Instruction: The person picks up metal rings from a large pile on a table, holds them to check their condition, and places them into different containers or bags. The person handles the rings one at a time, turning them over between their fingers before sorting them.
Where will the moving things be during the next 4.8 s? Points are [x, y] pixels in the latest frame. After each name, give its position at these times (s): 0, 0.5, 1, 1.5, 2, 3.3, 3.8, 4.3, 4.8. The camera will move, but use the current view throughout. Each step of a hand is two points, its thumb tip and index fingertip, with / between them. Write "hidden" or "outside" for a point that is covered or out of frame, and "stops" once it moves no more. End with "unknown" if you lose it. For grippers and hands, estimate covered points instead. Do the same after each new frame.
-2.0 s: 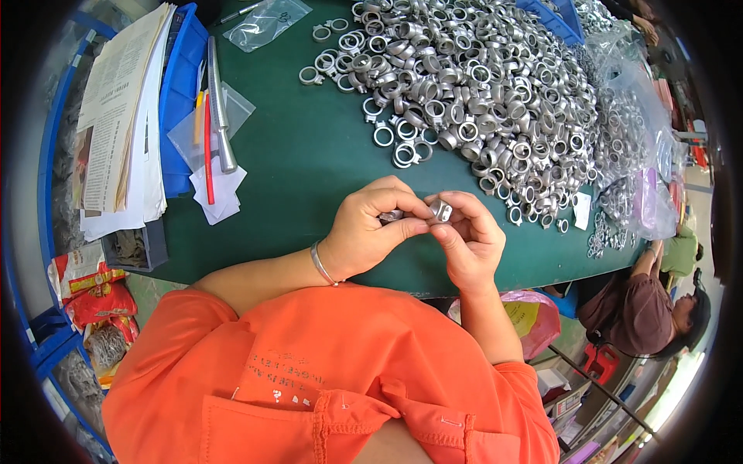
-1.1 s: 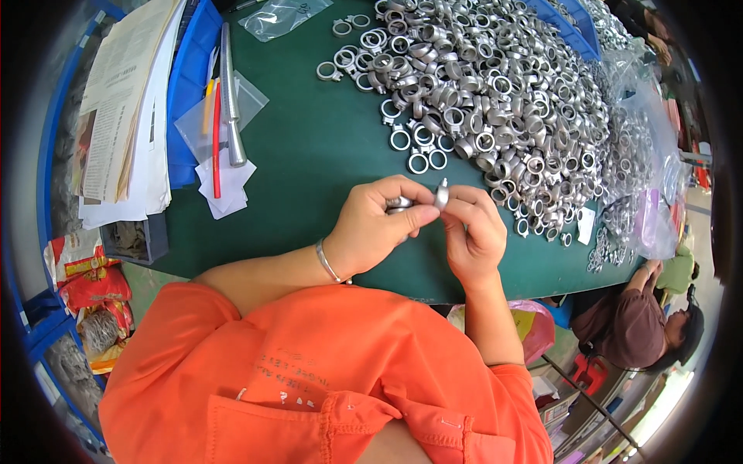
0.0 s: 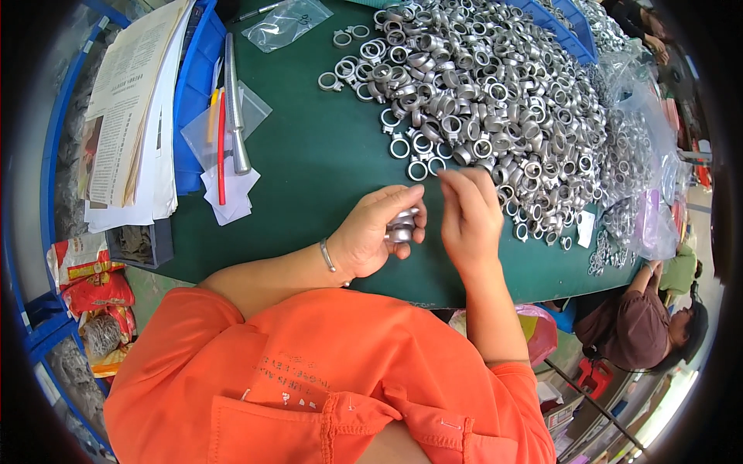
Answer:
bunch of silver rings: [402, 224] [398, 212] [397, 207] [398, 226] [398, 215] [402, 237] [397, 235] [401, 231] [401, 219]
silver metal ring: [437, 167] [436, 205] [455, 211] hidden hidden hidden hidden hidden hidden
silver metal ring: hidden [448, 165] [448, 165] [448, 165] [436, 203] [445, 212] [694, 145] hidden hidden
silver metal ring: [417, 171] [417, 171] [417, 171] [417, 171] [417, 171] [417, 171] [417, 171] [417, 171] [440, 191]
left hand: [412, 185]/[424, 206] [431, 217]/[432, 213] [421, 219]/[415, 204] [414, 209]/[408, 201] [423, 203]/[427, 206] [423, 208]/[427, 216] [415, 206]/[413, 214] [411, 185]/[433, 209] [423, 205]/[427, 203]
right hand: [449, 185]/[447, 176] [442, 219]/[443, 217] [455, 224]/[476, 194] [467, 193]/[465, 183] [434, 220]/[440, 211] [437, 227]/[446, 217] [691, 147]/[693, 149] [444, 211]/[442, 197] [438, 209]/[444, 201]

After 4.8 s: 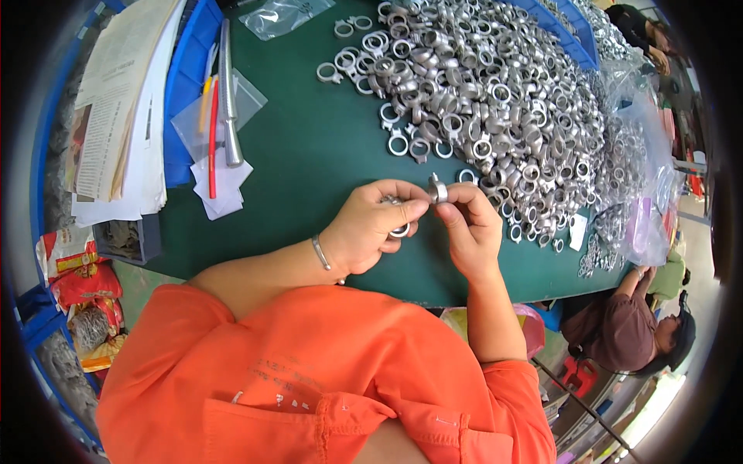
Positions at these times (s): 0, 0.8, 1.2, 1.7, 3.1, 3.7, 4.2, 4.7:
bunch of silver rings: [397, 218] [394, 223] [396, 236] [402, 225] [389, 207] [387, 204] [386, 202] [377, 197]
silver metal ring: [438, 190] [448, 212] [412, 229] hidden hidden hidden hidden hidden
silver metal ring: [467, 177] [467, 177] [465, 178] [443, 217] [430, 185] [450, 203] [467, 220] hidden
silver metal ring: [443, 148] [443, 148] [443, 148] [443, 148] [443, 148] [443, 148] [443, 148] [426, 133]
left hand: [421, 205]/[424, 202] [423, 213]/[423, 211] [417, 203]/[424, 213] [429, 234]/[432, 227] [419, 199]/[415, 194] [422, 224]/[424, 214] [416, 206]/[413, 196] [406, 186]/[399, 182]
right hand: [434, 208]/[441, 201] [441, 228]/[455, 212] [465, 193]/[469, 182] [449, 226]/[452, 214] [437, 198]/[435, 189] [425, 228]/[441, 196] [472, 222]/[447, 201] [420, 150]/[428, 134]

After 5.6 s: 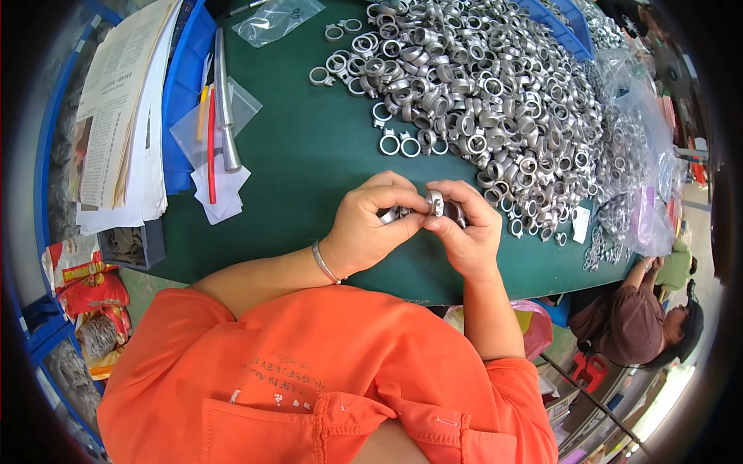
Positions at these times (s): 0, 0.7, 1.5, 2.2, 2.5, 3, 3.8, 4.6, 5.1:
bunch of silver rings: [394, 215] [394, 225] [467, 316] hidden hidden hidden hidden hidden hidden
silver metal ring: hidden hidden hidden hidden [490, 221] [480, 240] [469, 251] [482, 245] [434, 236]
left hand: [422, 218]/[425, 209] [412, 200]/[410, 199] [440, 216]/[446, 211] [465, 244]/[467, 241] [465, 228]/[467, 219] [469, 250]/[472, 243] [462, 260]/[466, 249] [460, 234]/[461, 232] [459, 247]/[457, 243]
right hand: [420, 220]/[431, 187] [430, 187]/[398, 185] [481, 318]/[475, 310] [519, 210]/[524, 207] [477, 233]/[485, 229] [490, 241]/[493, 228] [484, 243]/[467, 238] [471, 249]/[494, 239] [482, 245]/[489, 243]

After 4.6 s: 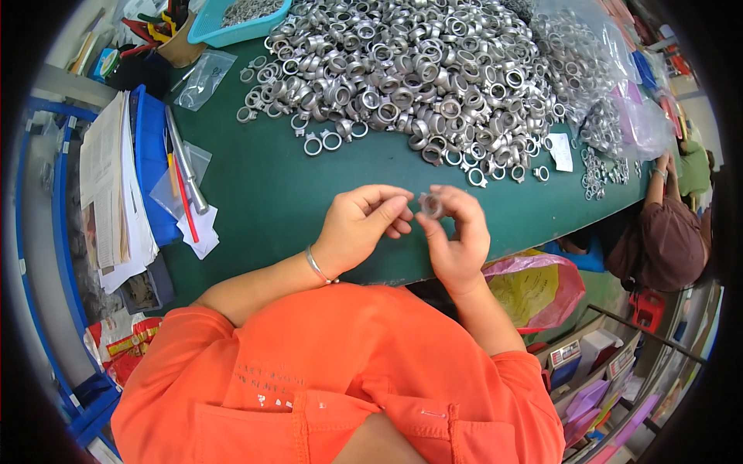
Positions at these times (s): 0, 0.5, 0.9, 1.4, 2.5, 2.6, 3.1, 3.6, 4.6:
silver metal ring: [431, 205] [381, 213] [386, 220] hidden hidden hidden hidden hidden hidden
silver metal ring: hidden [440, 193] [421, 211] [393, 211] hidden hidden hidden hidden hidden
small bunch of silver rings: hidden hidden hidden hidden [356, 237] [366, 248] [366, 252] [364, 250] [375, 254]
cluster of silver rings: hidden hidden hidden hidden [416, 135] [407, 136] [389, 162] [400, 171] [411, 184]
left hand: [402, 201]/[410, 200] [409, 215]/[410, 213] [411, 228]/[411, 220] [390, 192]/[410, 202] [386, 215]/[384, 219] [395, 227]/[394, 230] [392, 233]/[393, 236] [389, 229]/[391, 234] [398, 240]/[403, 235]
right hand: [423, 213]/[439, 194] [441, 207]/[447, 202] [446, 204]/[433, 190] [408, 238]/[400, 232] [415, 144]/[425, 114] [407, 169]/[410, 137] [402, 189]/[404, 154] [424, 193]/[432, 163] [489, 219]/[491, 211]

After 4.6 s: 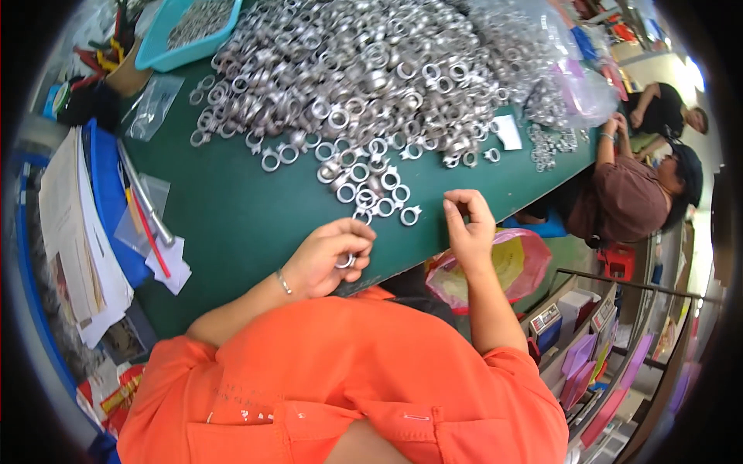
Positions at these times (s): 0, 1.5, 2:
small bunch of silver rings: [345, 260] [346, 243] [343, 249]
left hand: [364, 242]/[368, 236] [375, 242]/[375, 239] [370, 244]/[375, 251]
right hand: [447, 206]/[448, 198] [382, 255]/[386, 228] [378, 260]/[380, 228]

